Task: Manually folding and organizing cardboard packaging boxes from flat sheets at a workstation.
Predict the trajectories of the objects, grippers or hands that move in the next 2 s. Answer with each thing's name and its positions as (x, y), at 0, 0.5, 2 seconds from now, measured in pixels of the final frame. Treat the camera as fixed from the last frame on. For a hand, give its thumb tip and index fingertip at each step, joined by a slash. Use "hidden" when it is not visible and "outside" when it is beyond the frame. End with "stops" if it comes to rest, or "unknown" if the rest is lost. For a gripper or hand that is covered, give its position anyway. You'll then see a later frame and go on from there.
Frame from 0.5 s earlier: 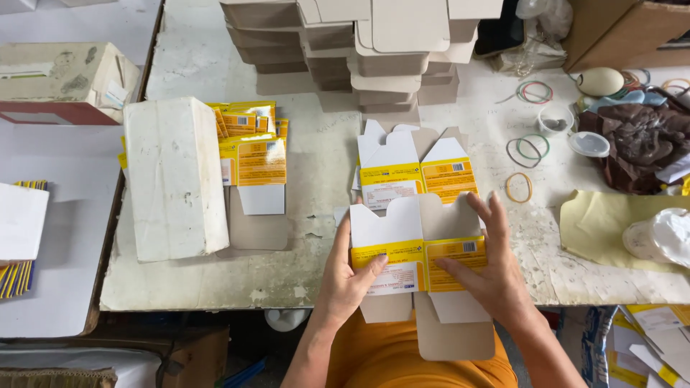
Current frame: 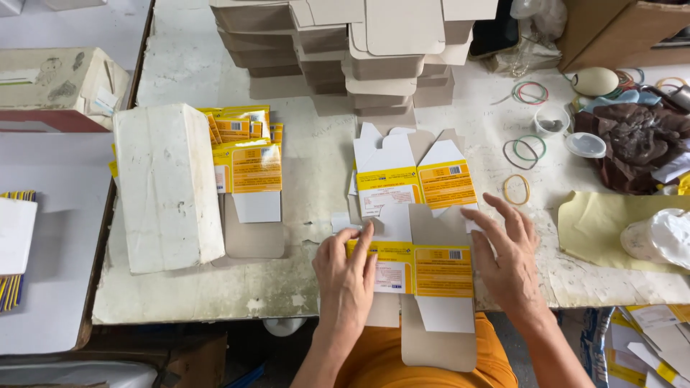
yellow and white flat carton: (414, 271) (410, 268) (386, 293)
left hand: (376, 258)/(368, 224) (399, 279)/(364, 240) (343, 276)/(332, 272)
right hand: (473, 235)/(469, 204) (437, 237)/(409, 220) (398, 253)/(397, 203)

